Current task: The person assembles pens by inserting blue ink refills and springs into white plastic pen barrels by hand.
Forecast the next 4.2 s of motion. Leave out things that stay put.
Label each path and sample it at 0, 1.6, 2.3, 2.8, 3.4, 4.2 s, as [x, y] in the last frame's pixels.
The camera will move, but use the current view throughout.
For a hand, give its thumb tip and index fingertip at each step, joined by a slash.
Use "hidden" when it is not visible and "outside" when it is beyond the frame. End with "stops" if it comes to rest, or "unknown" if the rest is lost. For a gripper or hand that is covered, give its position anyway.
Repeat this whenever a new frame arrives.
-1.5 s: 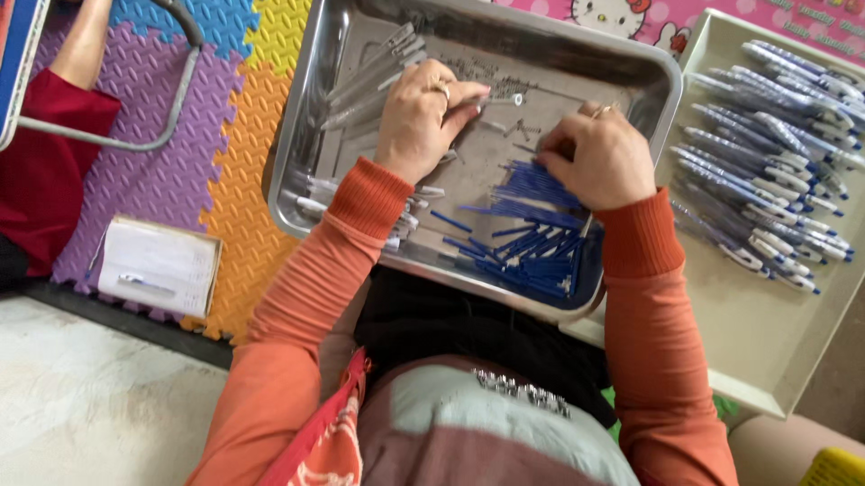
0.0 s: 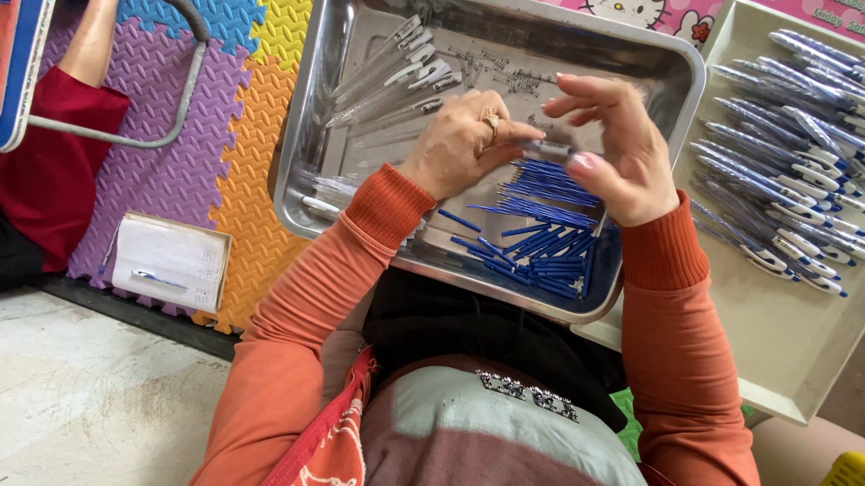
clear pen barrel with white top: [535, 146] hidden [479, 91] [481, 126] [496, 132] [489, 128]
blue plastic pen insert: hidden hidden [511, 188] [538, 137] [562, 126] [560, 131]
right hand: [580, 156]/[565, 89] [491, 225]/[499, 223] [502, 188]/[507, 175] [539, 137]/[527, 131] [557, 130]/[552, 122] [558, 132]/[551, 128]

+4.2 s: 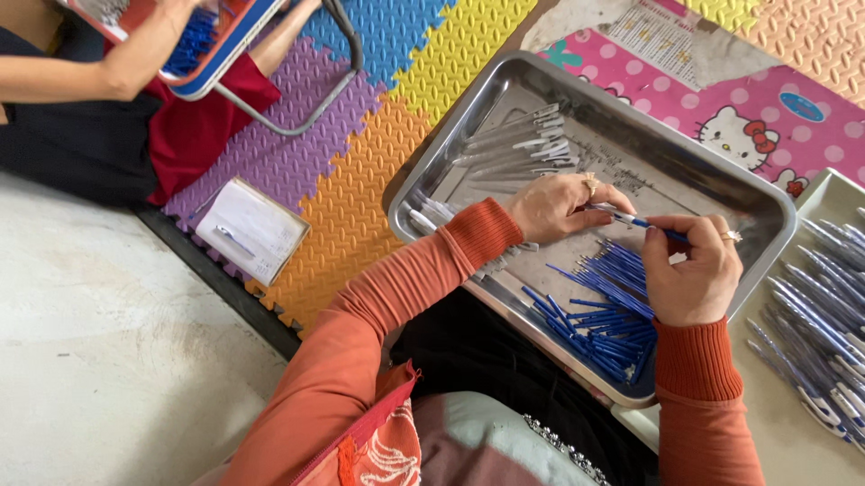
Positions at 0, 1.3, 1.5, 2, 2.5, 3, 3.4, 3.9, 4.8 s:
clear pen barrel with white top: [597, 208] [598, 205] [603, 202] [605, 203] [606, 209] [614, 211] [634, 206] [630, 210] [627, 213]
blue plastic pen insert: [660, 229] [673, 216] [677, 212] [675, 214] [654, 221] [650, 221] [691, 214] [686, 216] [671, 220]
right hand: [657, 229]/[653, 225] [709, 215]/[720, 221] [711, 214]/[725, 221] [707, 216]/[722, 223] [659, 225]/[673, 225] [660, 223]/[674, 223] [712, 212]/[726, 219] [699, 212]/[708, 221] [670, 217]/[683, 224]

